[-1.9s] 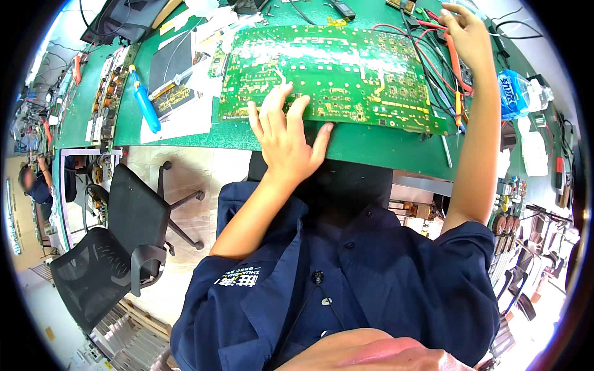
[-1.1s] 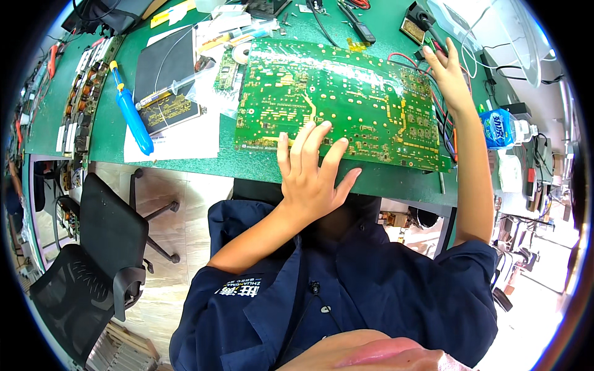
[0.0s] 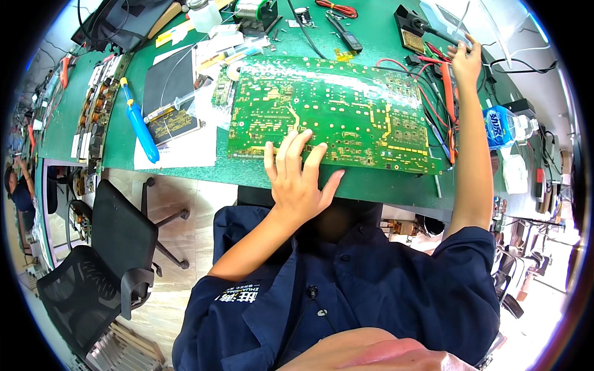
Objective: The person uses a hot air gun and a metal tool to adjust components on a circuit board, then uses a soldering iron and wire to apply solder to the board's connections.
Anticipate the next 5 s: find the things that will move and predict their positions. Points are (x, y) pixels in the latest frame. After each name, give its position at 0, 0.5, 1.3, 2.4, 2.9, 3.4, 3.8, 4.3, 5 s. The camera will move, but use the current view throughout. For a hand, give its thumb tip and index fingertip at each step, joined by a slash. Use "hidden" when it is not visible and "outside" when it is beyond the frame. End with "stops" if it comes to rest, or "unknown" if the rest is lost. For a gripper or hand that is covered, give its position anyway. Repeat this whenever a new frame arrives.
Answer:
black-handled soldering iron: (445, 37) (441, 46) (470, 61) (461, 109) (452, 145) (456, 112) (454, 101) (448, 100) (447, 98)
left hand: (337, 170)/(321, 144) (339, 169)/(325, 145) (336, 165)/(321, 139) (335, 162)/(320, 137) (336, 164)/(316, 137) (339, 180)/(322, 155) (179, 150)/(175, 136) (176, 127)/(171, 110) (117, 98)/(123, 102)
right hand: (460, 42)/(462, 34) (432, 45)/(432, 52) (486, 68)/(476, 60) (480, 129)/(470, 107) (490, 144)/(467, 132) (490, 126)/(469, 108) (485, 115)/(467, 103) (480, 109)/(464, 99) (475, 105)/(460, 94)

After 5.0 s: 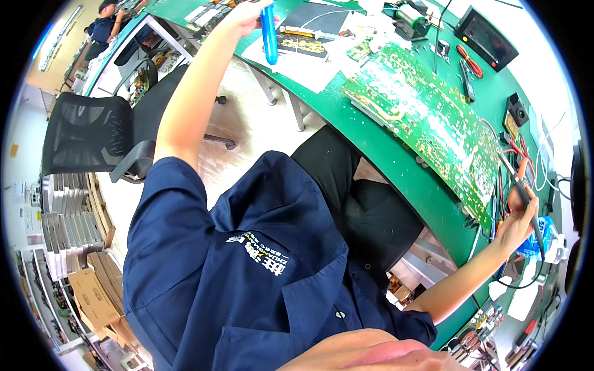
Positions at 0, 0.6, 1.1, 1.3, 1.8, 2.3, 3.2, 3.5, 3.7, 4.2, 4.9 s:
black-handled soldering iron: (517, 184) (519, 186) (520, 185) (518, 186) (517, 185) (518, 187) (519, 184) (523, 191) (523, 191) (526, 191) (521, 205)
blue desoldering pump: (268, 31) (296, 55) (332, 38) (282, 24) (276, 43) (291, 41) (284, 33) (294, 36) (290, 30) stops
thin solder wire: (323, 15) (323, 15) (323, 15) (323, 15) (323, 15) (323, 15) (323, 15) (323, 15) (339, 27) (382, 70) (435, 150)
left hand: (267, 3)/(268, 9) (325, 15)/(320, 30) (338, 4)/(317, 15) outside/(274, 10) (298, 23)/(292, 10) (326, 27)/(319, 9) (311, 16)/(295, 3) (305, 23)/(301, 12) (300, 63)/(307, 56) (343, 40)/(351, 38) (430, 145)/(436, 135)
right hand: (535, 201)/(528, 187) (536, 202)/(529, 189) (535, 202)/(528, 189) (533, 200)/(527, 188) (534, 202)/(527, 190) (533, 202)/(528, 189) (537, 199)/(530, 185) (540, 204)/(532, 189) (541, 204)/(531, 188) (543, 206)/(533, 187) (534, 222)/(528, 199)

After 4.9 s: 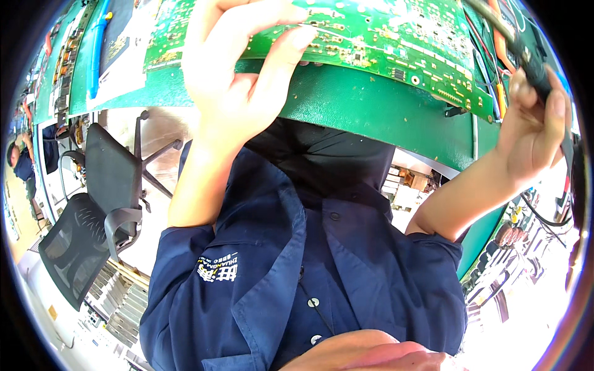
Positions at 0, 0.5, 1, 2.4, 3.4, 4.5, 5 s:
black-handled soldering iron: (529, 63) (495, 105) stops
thin solder wire: (320, 28) (337, 33) (340, 31) (345, 34) stops
left hand: (295, 30)/(286, 8) (291, 40)/(285, 16) (286, 38)/(291, 19) (307, 34)/(316, 18) (309, 35)/(318, 17) (313, 35)/(322, 19) (312, 36)/(323, 22)

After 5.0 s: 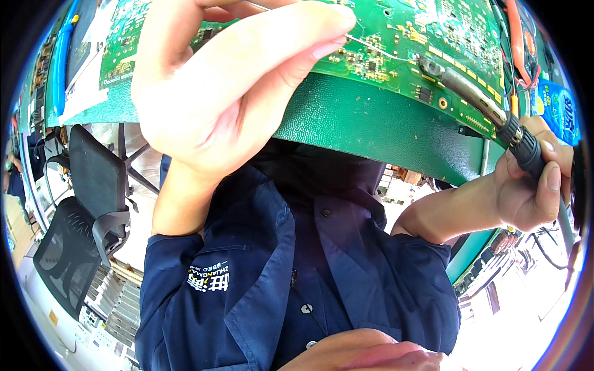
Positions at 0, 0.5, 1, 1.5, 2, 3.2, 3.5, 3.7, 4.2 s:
left hand: (296, 28)/(312, 8) (293, 27)/(312, 6) (301, 29)/(317, 6) (303, 28)/(319, 7) (304, 26)/(326, 7) (304, 26)/(320, 6) (305, 26)/(326, 7) (307, 27)/(328, 6) (286, 24)/(302, 1)
right hand: (554, 175)/(544, 141) (553, 175)/(543, 146) (552, 176)/(544, 148) (544, 187)/(541, 154) (545, 186)/(542, 152) (547, 181)/(543, 154) (548, 185)/(546, 143) (548, 184)/(546, 143) (549, 179)/(543, 153)

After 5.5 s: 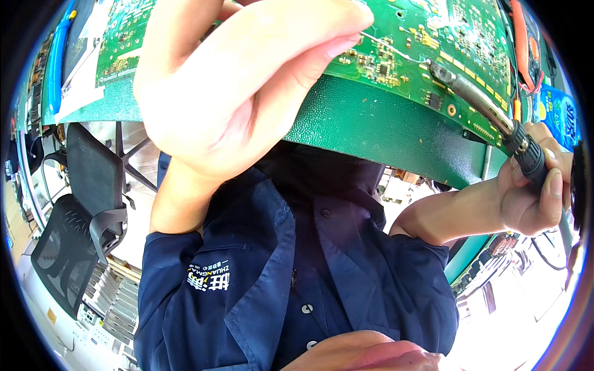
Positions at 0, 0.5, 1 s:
right hand: (553, 184)/(546, 155) (554, 184)/(547, 158) (554, 182)/(549, 142)

